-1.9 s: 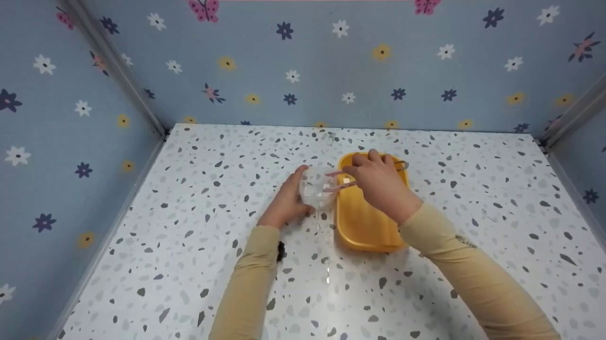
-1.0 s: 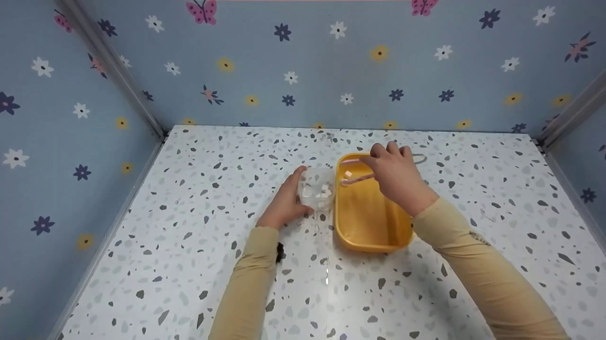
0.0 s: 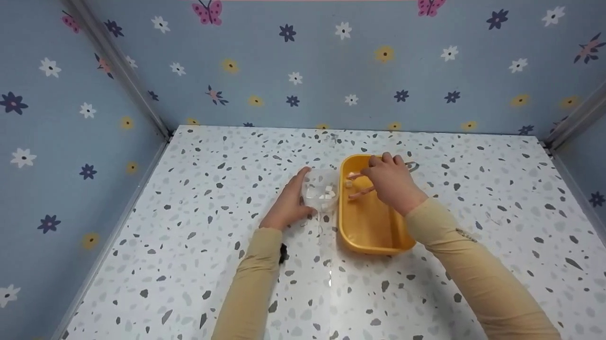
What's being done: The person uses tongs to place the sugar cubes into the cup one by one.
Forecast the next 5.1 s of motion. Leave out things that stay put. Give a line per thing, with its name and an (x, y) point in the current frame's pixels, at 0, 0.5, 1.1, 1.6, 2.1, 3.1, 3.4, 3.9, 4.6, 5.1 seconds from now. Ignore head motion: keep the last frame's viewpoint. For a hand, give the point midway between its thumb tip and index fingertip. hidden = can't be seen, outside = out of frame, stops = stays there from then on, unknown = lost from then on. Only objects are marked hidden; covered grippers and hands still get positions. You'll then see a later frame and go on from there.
pink-tipped metal tongs: (370, 181) (367, 182) (366, 182) (365, 184) (366, 185) (375, 184) (378, 181) (378, 173) (355, 176) (351, 184)
white sugar cube: (348, 183) (348, 183) (348, 183) (351, 190) (351, 193) (357, 191) (360, 188) (356, 180) (334, 182) (330, 190)
right hand: (362, 177) (361, 176) (360, 178) (360, 180) (361, 180) (369, 181) (372, 177) (372, 171) (351, 173) (343, 181)

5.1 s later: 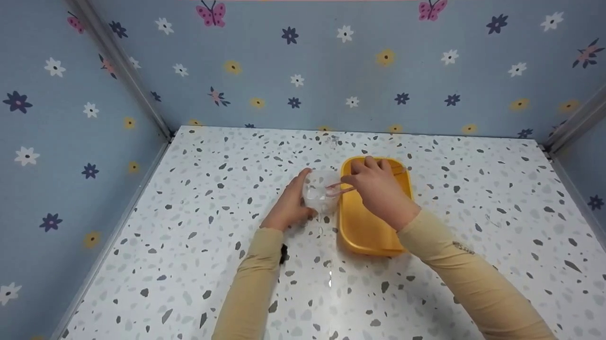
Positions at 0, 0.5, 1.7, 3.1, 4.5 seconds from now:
pink-tipped metal tongs: (351, 185) (352, 185) (359, 179) (375, 175) (372, 178)
right hand: (344, 182) (345, 182) (349, 175) (367, 170) (367, 173)

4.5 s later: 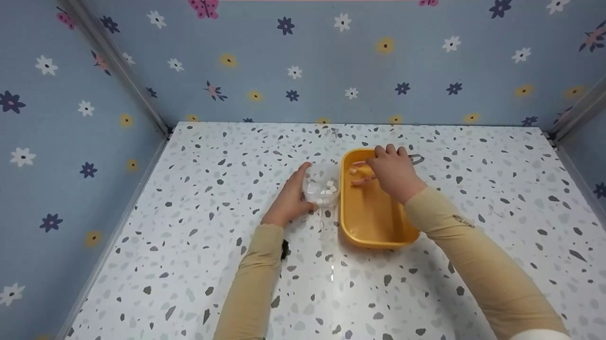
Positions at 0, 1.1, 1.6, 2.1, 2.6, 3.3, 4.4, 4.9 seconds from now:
pink-tipped metal tongs: (373, 171) (369, 172) (369, 173) (368, 174) (371, 175) (376, 162) (355, 174) (355, 175)
white sugar cube: (353, 170) (354, 175) (354, 177) (355, 180) (357, 180) (353, 167) (333, 180) (333, 181)
right hand: (367, 166) (365, 166) (364, 168) (364, 169) (367, 170) (371, 160) (349, 170) (349, 172)

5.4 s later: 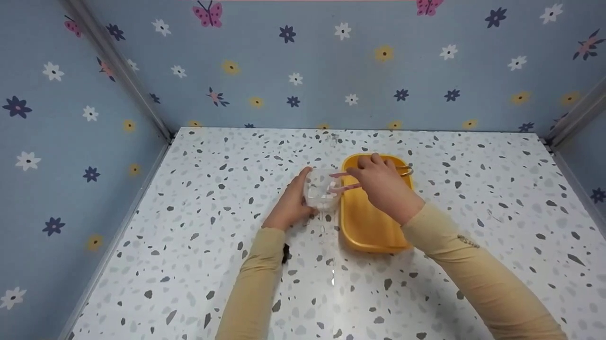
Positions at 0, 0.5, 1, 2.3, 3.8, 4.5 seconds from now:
pink-tipped metal tongs: (356, 179) (362, 180) (372, 190) (378, 270) (363, 268) (364, 268)
right hand: (350, 176) (352, 177) (362, 188) (370, 264) (355, 261) (355, 265)

